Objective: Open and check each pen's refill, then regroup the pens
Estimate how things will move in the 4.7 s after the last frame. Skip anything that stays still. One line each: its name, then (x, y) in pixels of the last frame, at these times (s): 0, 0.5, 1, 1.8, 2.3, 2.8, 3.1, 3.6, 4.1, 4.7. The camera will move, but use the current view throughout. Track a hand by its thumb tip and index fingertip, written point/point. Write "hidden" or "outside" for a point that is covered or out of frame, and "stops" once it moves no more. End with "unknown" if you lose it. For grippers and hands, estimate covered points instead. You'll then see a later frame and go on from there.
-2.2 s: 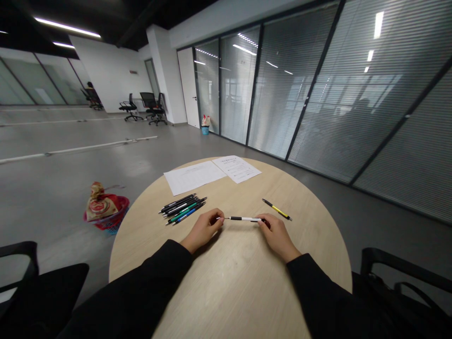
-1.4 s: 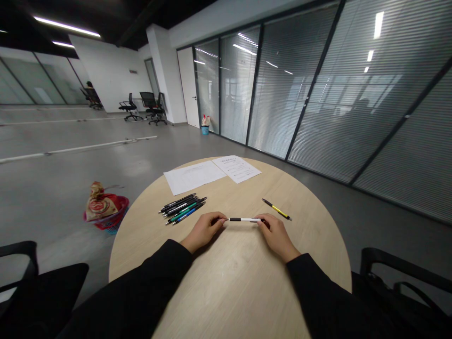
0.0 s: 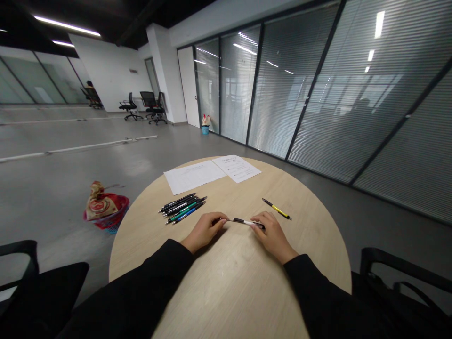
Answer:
thin pen refill: (238, 222) (239, 222) (241, 224) (241, 225) (241, 225) (241, 225) (241, 225) (241, 225) (243, 231) (242, 238)
left hand: (226, 220)/(229, 223) (226, 220)/(228, 222) (224, 220)/(226, 216) (225, 223)/(224, 226) (224, 226)/(224, 225) (216, 221)/(219, 218) (216, 216)/(215, 221) (225, 221)/(228, 217) (232, 232)/(237, 228) (233, 230)/(233, 235)
right hand: (254, 225)/(251, 223) (253, 227)/(252, 230) (256, 226)/(255, 229) (257, 228)/(256, 231) (258, 225)/(259, 229) (263, 222)/(260, 224) (266, 220)/(262, 221) (261, 222)/(257, 218) (263, 224)/(260, 225) (264, 225)/(259, 225)

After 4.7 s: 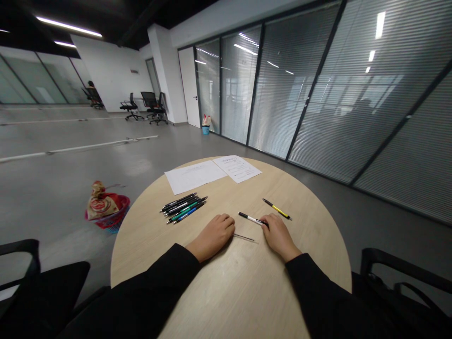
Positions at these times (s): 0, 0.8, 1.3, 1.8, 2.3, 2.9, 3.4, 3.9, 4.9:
thin pen refill: (243, 237) (229, 209) (228, 213) hidden hidden hidden hidden hidden hidden
left hand: (234, 230)/(234, 235) (219, 215)/(222, 215) (215, 213)/(220, 214) (226, 220)/(230, 219) (225, 219)/(227, 219) (227, 219)/(229, 220) (225, 221)/(230, 222) (223, 221)/(222, 226) (222, 219)/(222, 222)

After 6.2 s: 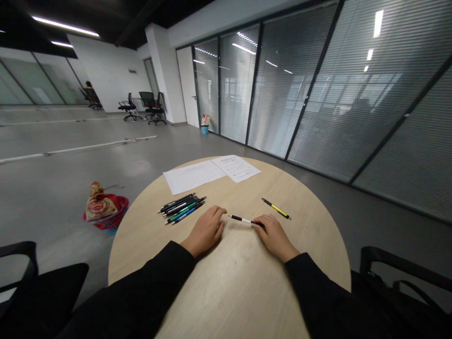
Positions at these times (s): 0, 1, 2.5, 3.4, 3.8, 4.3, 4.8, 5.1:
left hand: (224, 222)/(228, 216) (223, 220)/(224, 223) (227, 213)/(217, 227) (226, 212)/(216, 226) (229, 219)/(226, 220) (227, 214)/(219, 230) (230, 221)/(226, 223) (229, 217)/(220, 230)

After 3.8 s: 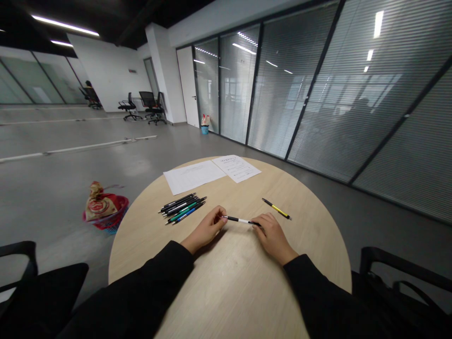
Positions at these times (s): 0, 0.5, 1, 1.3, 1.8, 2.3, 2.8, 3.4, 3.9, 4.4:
white pen with black grip: (242, 220) (242, 222) (243, 221) (242, 222) (242, 221) (241, 221) (232, 219) stops
small metal pen tip cone: (225, 217) (226, 220) (225, 219) (225, 219) (225, 218) (223, 211) (221, 205) (235, 198) stops
left hand: (229, 219)/(226, 220) (227, 214)/(219, 230) (231, 220)/(226, 223) (229, 217)/(221, 230) (229, 222)/(226, 220) (229, 216)/(220, 229) (229, 213)/(225, 219) (239, 218)/(239, 220) stops
right hand: (254, 225)/(249, 225) (254, 225)/(250, 225) (254, 225)/(250, 225) (254, 225)/(250, 224) (254, 224)/(249, 224) (254, 225)/(249, 224) (241, 236)/(233, 228) (234, 240)/(228, 239) stops

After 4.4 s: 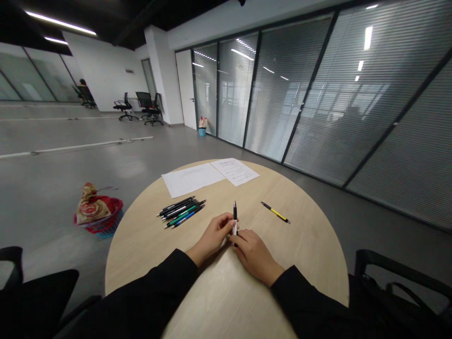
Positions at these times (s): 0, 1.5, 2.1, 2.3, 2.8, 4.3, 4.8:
white pen with black grip: (235, 224) (270, 217) (273, 213) stops
small metal pen tip cone: (234, 203) (258, 207) stops
blue pen with black grip: (188, 217) (188, 217) (188, 217) (188, 217) (188, 217) (206, 205) (231, 218)
left hand: (239, 222)/(238, 227) (227, 221)/(227, 223) (227, 222)/(226, 226) (226, 222)/(226, 226) (223, 222)/(224, 225) (204, 208)/(203, 208) (225, 209)/(222, 209)
right hand: (235, 247)/(228, 243) (278, 223)/(277, 224) (282, 219)/(280, 222) (280, 218)/(279, 221) (279, 217)/(277, 219) (249, 229)/(246, 232) (235, 229)/(233, 220)

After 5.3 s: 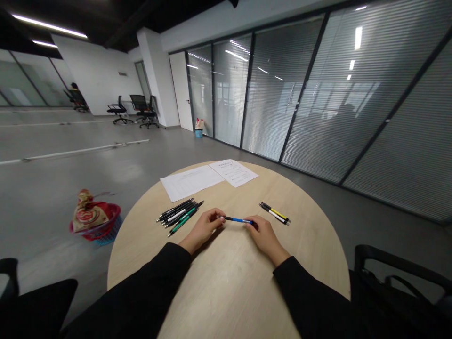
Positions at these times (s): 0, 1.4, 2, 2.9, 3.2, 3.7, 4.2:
right hand: (248, 224)/(244, 222) (256, 221)/(255, 220) (257, 221)/(255, 221) (258, 221)/(257, 224) stops

